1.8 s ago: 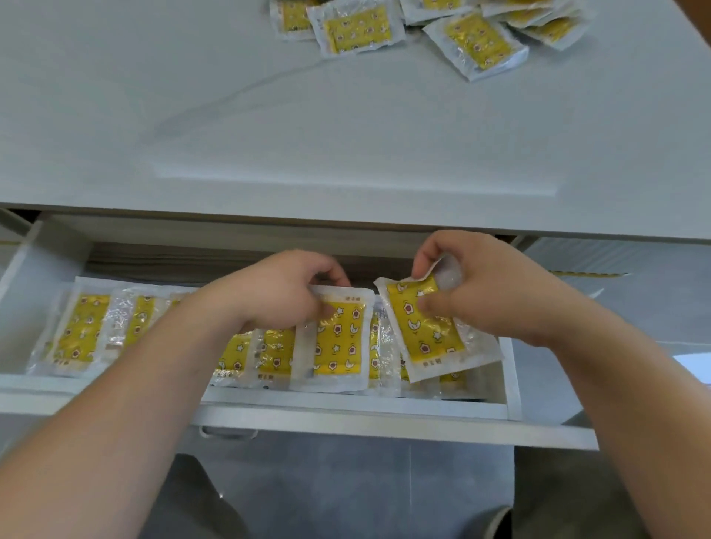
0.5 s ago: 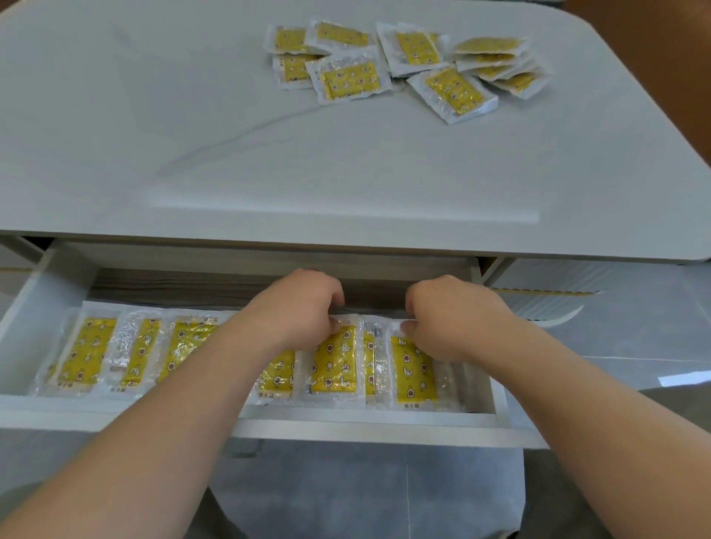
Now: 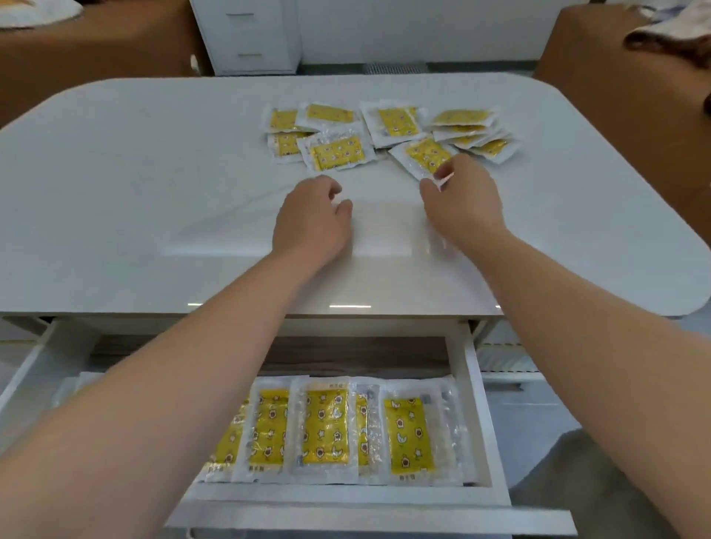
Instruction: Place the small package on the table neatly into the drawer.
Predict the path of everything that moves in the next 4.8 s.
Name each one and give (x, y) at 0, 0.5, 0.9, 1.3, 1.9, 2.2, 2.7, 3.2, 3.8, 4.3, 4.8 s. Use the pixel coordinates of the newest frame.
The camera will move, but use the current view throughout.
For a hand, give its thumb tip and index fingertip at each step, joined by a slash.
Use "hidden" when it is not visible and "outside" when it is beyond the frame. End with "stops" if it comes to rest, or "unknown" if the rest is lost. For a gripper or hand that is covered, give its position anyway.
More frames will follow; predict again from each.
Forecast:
yellow sachet in clear wrapper: (337, 151) (346, 158) (346, 175) (345, 173) (341, 171) (343, 168) (336, 182) (231, 328) (102, 386) (77, 419) (87, 422)
yellow sachet in clear wrapper: (427, 156) (422, 155) (422, 166) (422, 168) (418, 176) (419, 175) (423, 173) (349, 299) (181, 399) (118, 424) (118, 422)
left hand: (348, 198)/(339, 188) (338, 168)/(327, 175) (339, 172)/(318, 166) (339, 171)/(312, 171) (343, 170)/(311, 164) (346, 162)/(315, 159) (338, 171)/(332, 173) (229, 323)/(236, 312) (89, 382)/(91, 371) (53, 405)/(38, 401) (59, 392)/(83, 363)
right hand: (428, 180)/(435, 181) (430, 162)/(452, 147) (421, 171)/(449, 145) (422, 167)/(444, 138) (427, 164)/(433, 165) (425, 160)/(431, 164) (431, 167)/(432, 164) (336, 292)/(343, 282) (153, 396)/(159, 384) (94, 419)/(99, 388) (96, 419)/(100, 386)

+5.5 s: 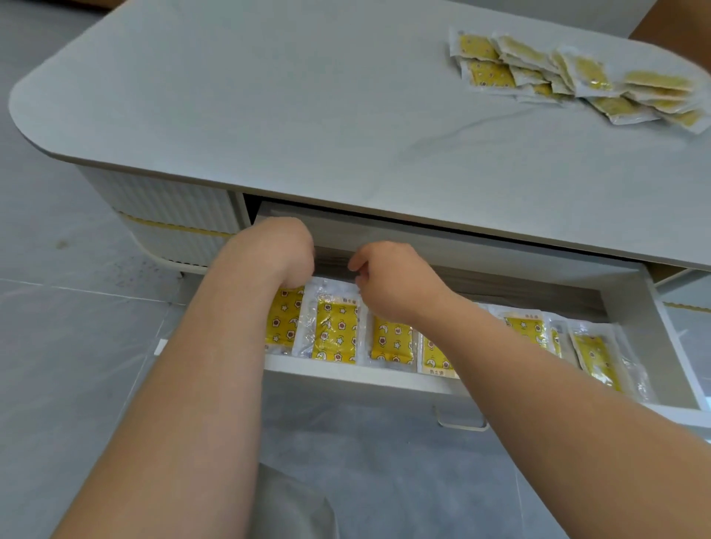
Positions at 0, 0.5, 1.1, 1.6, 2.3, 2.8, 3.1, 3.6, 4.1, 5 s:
yellow sachet in clear wrapper: (283, 316) (335, 334) stops
yellow sachet in clear wrapper: (524, 52) (524, 52) (524, 52) (531, 52) (526, 62) (535, 56) (543, 58) (498, 145) (435, 253) (289, 316)
yellow sachet in clear wrapper: (590, 72) (590, 72) (590, 72) (582, 71) (582, 82) (579, 82) (605, 80) (596, 180) (504, 234) (364, 302)
left hand: (288, 268)/(299, 264) (434, 142)/(441, 146) (508, 90)/(505, 70) (524, 81)/(520, 56) (515, 80)/(511, 50) (521, 65)/(522, 41) (537, 59)/(530, 56) (490, 150)/(486, 143) (424, 246)/(421, 223) (278, 294)/(298, 268)
right hand: (365, 278)/(349, 267) (533, 176)/(499, 176) (582, 118)/(596, 78) (582, 99)/(603, 62) (576, 83)/(602, 91) (573, 98)/(597, 77) (598, 116)/(601, 82) (591, 177)/(599, 153) (503, 230)/(488, 177) (382, 281)/(355, 256)

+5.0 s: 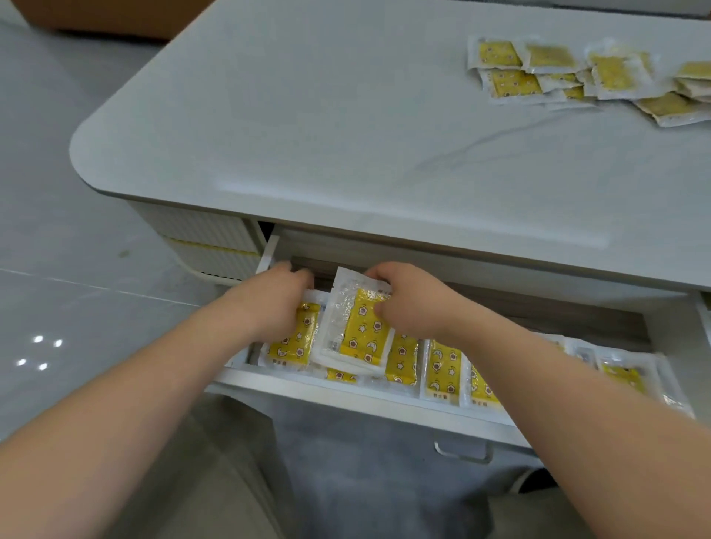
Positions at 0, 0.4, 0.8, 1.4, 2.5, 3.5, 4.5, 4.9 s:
yellow sachet in clear wrapper: (294, 333) (281, 331) (283, 336) (330, 315) stops
yellow sachet in clear wrapper: (362, 325) (347, 338) (350, 340) (376, 352) stops
yellow sachet in clear wrapper: (550, 56) (550, 56) (550, 56) (550, 56) (559, 59) (539, 72) (445, 238) (377, 320)
yellow sachet in clear wrapper: (613, 73) (613, 73) (613, 73) (613, 73) (612, 70) (621, 67) (551, 217) (447, 305)
left hand: (288, 311)/(309, 285) (266, 281)/(301, 280) (278, 295)/(309, 292) (395, 214)/(419, 212) (566, 86)/(549, 54) (565, 87)/(535, 46) (470, 235)/(441, 195) (402, 326)/(404, 305)
right hand: (383, 303)/(360, 276) (357, 314)/(343, 288) (354, 321)/(348, 279) (489, 235)/(459, 241) (621, 71)/(650, 80) (617, 99)/(650, 48) (570, 236)/(612, 163) (470, 293)/(472, 273)

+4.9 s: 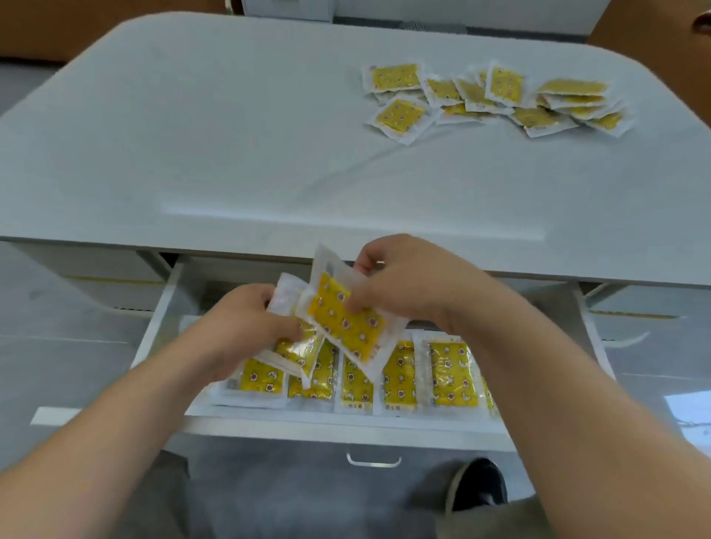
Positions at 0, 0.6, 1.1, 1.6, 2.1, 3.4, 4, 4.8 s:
yellow sachet in clear wrapper: (295, 337) (312, 365) (301, 371) stops
yellow sachet in clear wrapper: (348, 316) (352, 349) (341, 374) stops
yellow sachet in clear wrapper: (400, 116) (400, 116) (400, 116) (400, 116) (400, 116) (409, 113) (419, 112) (401, 234)
yellow sachet in clear wrapper: (573, 87) (573, 87) (573, 87) (573, 87) (573, 87) (549, 93) (544, 112) (475, 255)
left hand: (303, 342)/(305, 321) (318, 364)/(301, 318) (302, 373)/(302, 326) (331, 325)/(336, 289) (410, 136)/(408, 134) (411, 125)/(390, 90) (418, 115)/(393, 103) (411, 238)/(405, 221)
right hand: (350, 304)/(352, 284) (371, 348)/(348, 303) (365, 373)/(351, 318) (392, 319)/(361, 306) (458, 189)/(452, 192) (543, 97)/(565, 104) (541, 127)/(564, 109) (475, 257)/(493, 251)

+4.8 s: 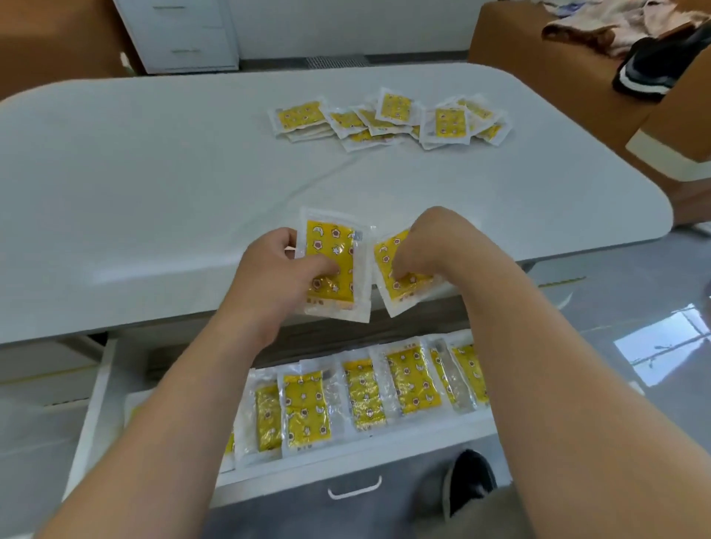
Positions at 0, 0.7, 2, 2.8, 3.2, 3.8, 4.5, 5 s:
yellow sachet in clear wrapper: (331, 262) (314, 381) (354, 401) (339, 402) stops
yellow sachet in clear wrapper: (402, 267) (421, 348) (400, 385) (392, 389) stops
yellow sachet in clear wrapper: (347, 119) (347, 119) (347, 119) (347, 119) (347, 119) (350, 120) (345, 138) (339, 134)
left hand: (338, 266)/(330, 251) (313, 346)/(336, 328) (353, 373)/(361, 347) (368, 310)/(369, 308) (374, 179)/(369, 172) (377, 149)/(354, 128) (356, 142)/(322, 128) (348, 140)/(315, 127)
right hand: (403, 268)/(415, 260) (416, 332)/(379, 309) (404, 359)/(399, 349) (418, 304)/(416, 318) (458, 158)/(464, 153) (448, 122)/(479, 125) (440, 129)/(476, 128) (453, 135)/(475, 126)

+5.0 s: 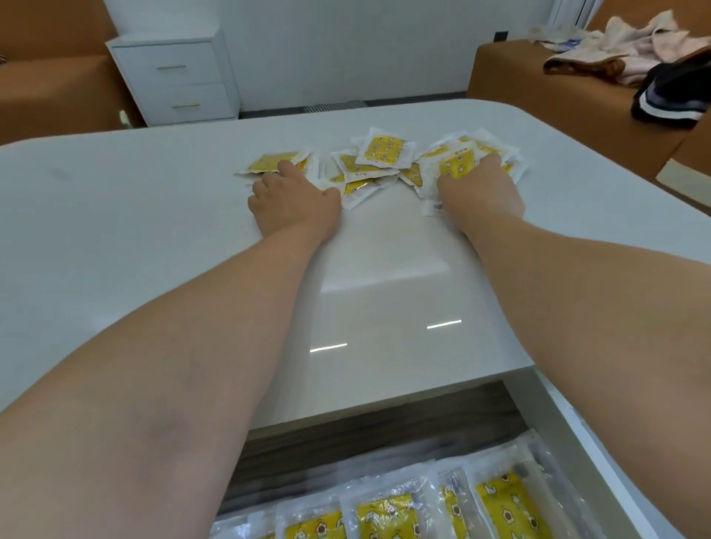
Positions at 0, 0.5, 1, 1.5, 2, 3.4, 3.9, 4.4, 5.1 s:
yellow sachet in clear wrapper: (317, 183) (315, 222) (369, 455) (422, 499) (452, 497) (357, 517) stops
yellow sachet in clear wrapper: (457, 166) (470, 181) (468, 388) (524, 461) (535, 480) (510, 477) stops
yellow sachet in clear wrapper: (354, 186) (354, 186) (354, 186) (354, 186) (354, 186) (354, 186) hidden hidden (383, 203)
left hand: (324, 190)/(285, 177) (309, 199)/(292, 198) (400, 461)/(387, 431) (439, 501)/(440, 419) (476, 497)/(486, 439) (475, 311)/(482, 313) (409, 194)/(387, 171) (406, 178)/(386, 189) (396, 214)/(352, 195)
right hand: (454, 179)/(481, 167) (470, 179)/(482, 181) (488, 426)/(493, 409) (558, 472)/(468, 409) (561, 451)/(538, 449) (556, 325)/(534, 333) (483, 191)/(489, 142) (479, 172)/(475, 168) (456, 193)/(470, 161)

